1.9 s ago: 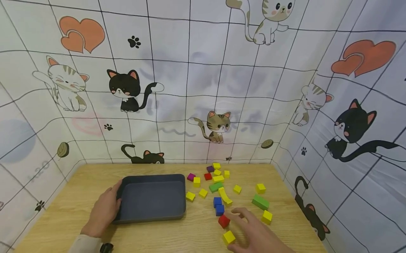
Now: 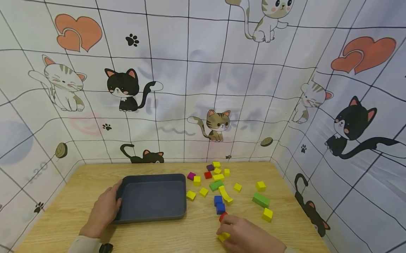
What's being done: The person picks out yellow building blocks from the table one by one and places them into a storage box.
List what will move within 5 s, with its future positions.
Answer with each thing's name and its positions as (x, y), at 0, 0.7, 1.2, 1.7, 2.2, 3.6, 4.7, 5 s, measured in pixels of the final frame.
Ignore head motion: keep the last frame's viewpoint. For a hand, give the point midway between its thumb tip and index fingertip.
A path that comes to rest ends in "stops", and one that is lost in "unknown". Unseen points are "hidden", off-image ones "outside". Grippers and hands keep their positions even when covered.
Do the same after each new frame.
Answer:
yellow cube block: (224, 237) (207, 219) (188, 197) (170, 195) (153, 200) stops
right hand: (222, 243) (206, 224) (188, 201) (170, 199) (152, 205) (187, 178) (197, 183) (196, 182)

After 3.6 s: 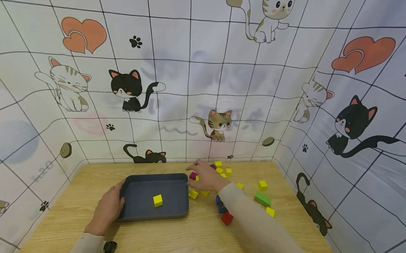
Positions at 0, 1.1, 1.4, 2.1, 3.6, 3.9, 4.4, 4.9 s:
yellow cube block: (197, 179) (199, 179) (198, 179) (192, 174) (173, 187) stops
right hand: (189, 178) (199, 182) (198, 182) (192, 176) (174, 187) (178, 184) (191, 182) (203, 189)

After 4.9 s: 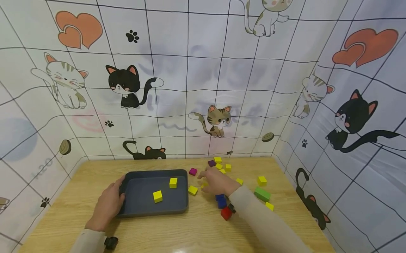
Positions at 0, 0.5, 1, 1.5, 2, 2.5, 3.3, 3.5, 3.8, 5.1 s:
yellow cube block: (204, 186) (204, 186) (204, 186) (204, 186) (201, 184) (194, 183) (180, 188) (178, 191) (176, 195) (178, 196)
right hand: (202, 185) (203, 189) (204, 191) (204, 191) (200, 187) (194, 187) (179, 193) (177, 195) (176, 201) (181, 190)

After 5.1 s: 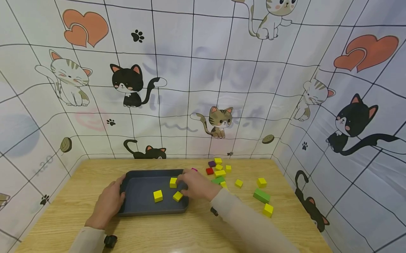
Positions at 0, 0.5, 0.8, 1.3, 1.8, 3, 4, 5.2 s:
yellow cube block: (193, 190) (193, 190) (193, 190) (192, 189) (193, 189) (192, 181) (180, 185) (182, 188)
right hand: (181, 190) (192, 183) (194, 187) (192, 193) (192, 193) (192, 185) (180, 188) (183, 186)

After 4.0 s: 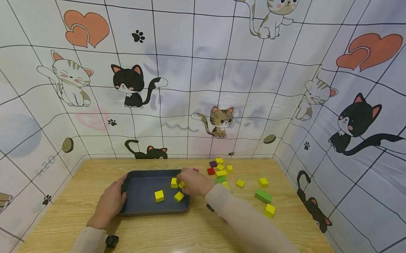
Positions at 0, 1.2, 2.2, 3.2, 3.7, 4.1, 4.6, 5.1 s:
yellow cube block: (270, 210) (270, 210) hidden (268, 208) (264, 208) (258, 207) (235, 196) (207, 182)
right hand: (181, 188) (184, 186) (234, 192) (265, 211) (263, 211) (257, 209) (234, 199) (207, 186)

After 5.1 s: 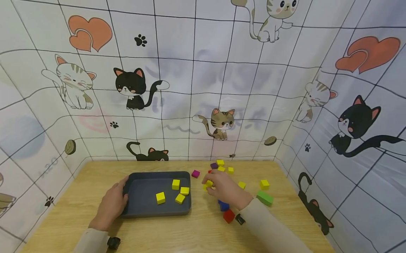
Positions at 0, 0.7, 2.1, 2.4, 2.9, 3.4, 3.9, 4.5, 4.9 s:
yellow cube block: (208, 184) (184, 178) stops
right hand: (208, 188) (183, 182) (200, 182) (213, 183) (229, 191) (228, 194) stops

